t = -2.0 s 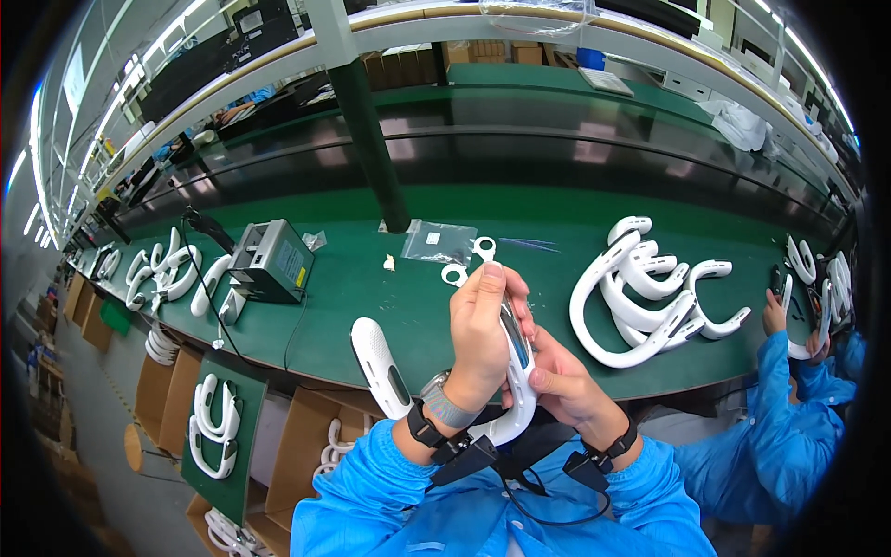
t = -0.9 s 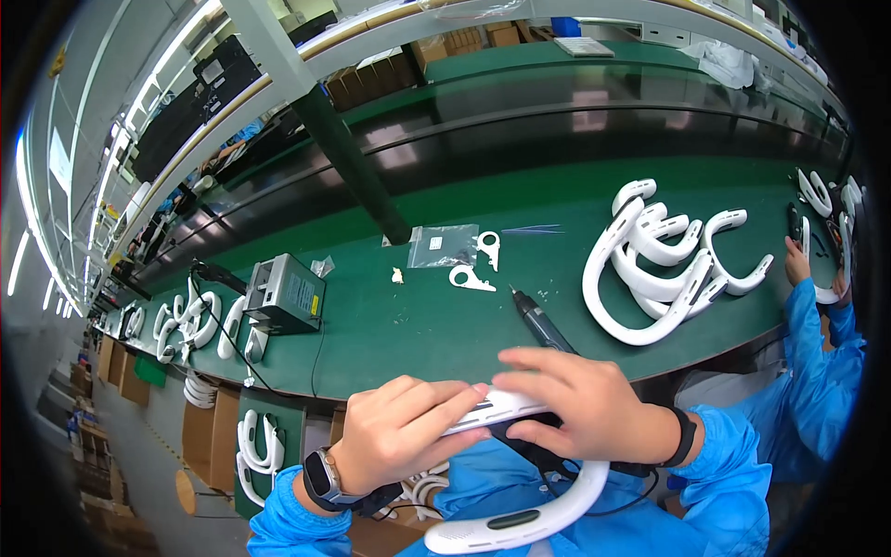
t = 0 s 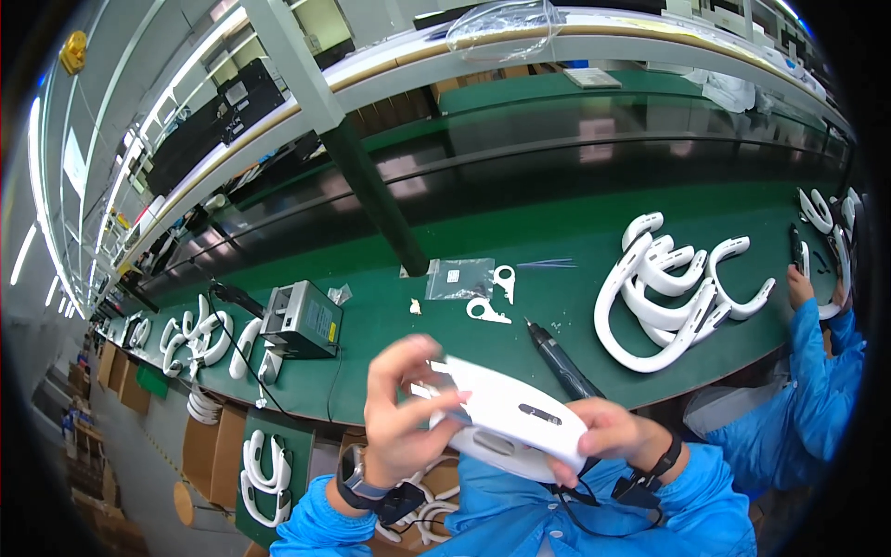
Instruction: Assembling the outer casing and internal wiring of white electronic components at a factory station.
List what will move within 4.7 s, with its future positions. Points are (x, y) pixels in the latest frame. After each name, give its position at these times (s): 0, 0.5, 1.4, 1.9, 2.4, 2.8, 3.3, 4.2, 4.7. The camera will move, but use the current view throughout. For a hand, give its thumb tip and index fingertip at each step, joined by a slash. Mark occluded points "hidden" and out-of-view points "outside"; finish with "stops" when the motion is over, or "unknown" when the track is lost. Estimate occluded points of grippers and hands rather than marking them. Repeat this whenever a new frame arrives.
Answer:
white U-shaped neck fan: (512, 418) (517, 360) (564, 364) (572, 366) (586, 363) stops
left hand: (470, 410)/(453, 374) (477, 361)/(525, 321) (522, 391)/(527, 361) (533, 391)/(539, 362) (544, 387)/(552, 356) (552, 379)/(560, 350) (551, 382)/(557, 355) (549, 386)/(555, 356) (554, 391)/(561, 357)
right hand: (583, 438)/(530, 440) (534, 443)/(515, 421) (481, 393)/(498, 358) (488, 390)/(504, 358) (502, 385)/(515, 351) (510, 381)/(522, 349) (505, 384)/(519, 351) (504, 386)/(519, 352) (508, 391)/(528, 354)

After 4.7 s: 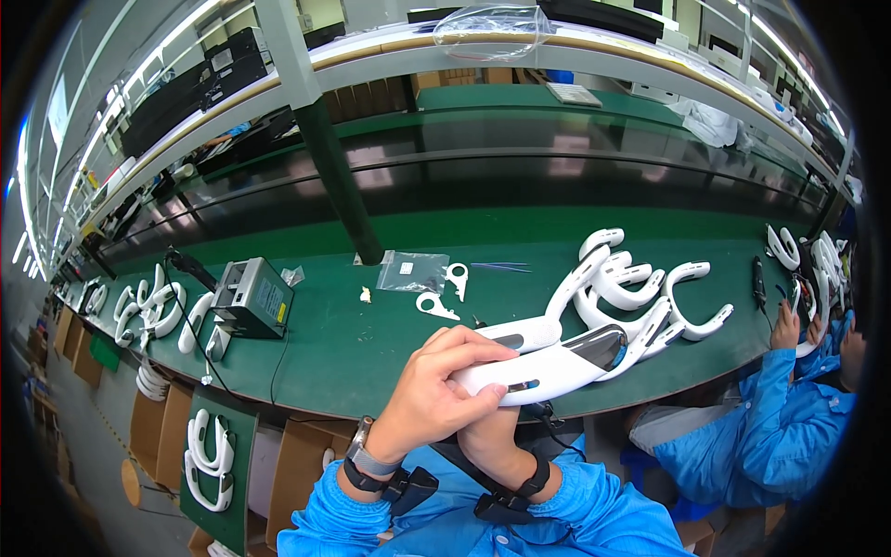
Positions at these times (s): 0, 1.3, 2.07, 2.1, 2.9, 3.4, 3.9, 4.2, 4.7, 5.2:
white U-shaped neck fan: (537, 369) (477, 443) (432, 404) (433, 409) (433, 388) (433, 406) (465, 403) (467, 414) (451, 390) (458, 380)
black electric screwdriver: (537, 408) (537, 408) (537, 408) (537, 408) (537, 408) (510, 381) (537, 336) (539, 340) (493, 299) (502, 293)
left hand: (498, 391)/(507, 357) (465, 381)/(467, 347) (383, 437)/(394, 395) (371, 454)/(382, 413) (433, 468)/(428, 440) (449, 485)/(452, 459) (487, 480)/(497, 451) (474, 480)/(495, 463) (398, 400)/(402, 377) (381, 362)/(378, 356)
right hand: (452, 387)/(474, 353) (473, 476)/(457, 466) (505, 466)/(490, 447) (513, 459)/(494, 438) (533, 440)/(535, 426) (546, 425)/(609, 398) (592, 367)/(668, 325) (520, 390)/(533, 333) (475, 349)/(491, 307) (474, 335)/(487, 293)

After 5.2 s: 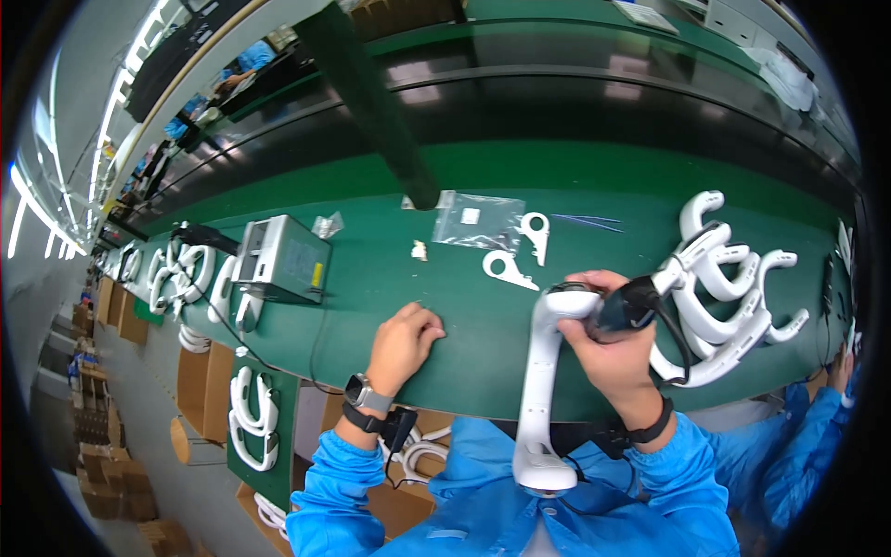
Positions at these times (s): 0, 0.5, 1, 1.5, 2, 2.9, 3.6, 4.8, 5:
white U-shaped neck fan: (537, 390) (541, 374) (538, 381) (536, 382) (536, 379) (542, 375) (544, 375) (536, 360) (540, 370)
black electric screwdriver: (622, 311) (659, 340) (692, 341) (692, 364) (700, 377) (584, 378) (450, 380) (579, 517) (591, 523)
left hand: (439, 333)/(436, 326) (570, 374)/(577, 352) (571, 381)/(585, 343) (572, 382)/(578, 333) (571, 378)/(574, 329) (531, 433)/(554, 416) (537, 433)/(557, 415) (516, 425)/(545, 394) (460, 340)/(454, 323)
right hand: (562, 329)/(585, 279) (616, 350)/(641, 294) (679, 353)/(648, 285) (697, 375)/(641, 296) (706, 382)/(650, 300) (676, 373)/(585, 315) (642, 364)/(573, 320) (552, 466)/(564, 413) (542, 466)/(557, 427)

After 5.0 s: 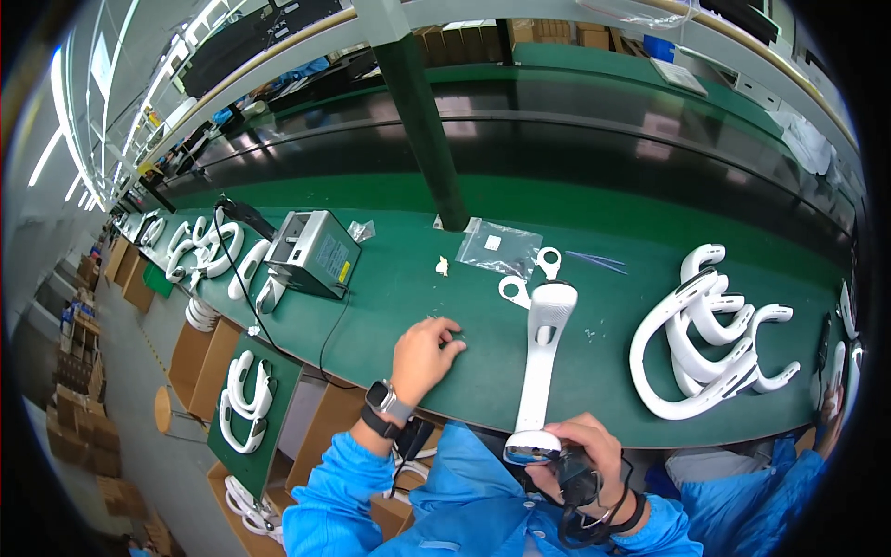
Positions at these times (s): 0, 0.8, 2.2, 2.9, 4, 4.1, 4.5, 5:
white U-shaped neck fan: (537, 376) (542, 384) (531, 406) (539, 390) (541, 386) (538, 383) (495, 403) (366, 458)
black electric screwdriver: (576, 478) (564, 491) (655, 382) (572, 357) (558, 354) (558, 353) (635, 372) (500, 378)
left hand: (466, 352)/(463, 335) (493, 352)/(486, 351) (544, 398)/(565, 377) (524, 450)/(547, 437) (521, 448)/(548, 435) (520, 449)/(546, 434) (501, 467)/(502, 456) (386, 490)/(378, 478)
right hand: (528, 468)/(546, 428) (520, 476)/(542, 438) (708, 404)/(649, 350) (627, 375)/(557, 330) (596, 372)/(540, 335) (597, 368)/(536, 335) (682, 385)/(672, 297) (514, 356)/(496, 365)

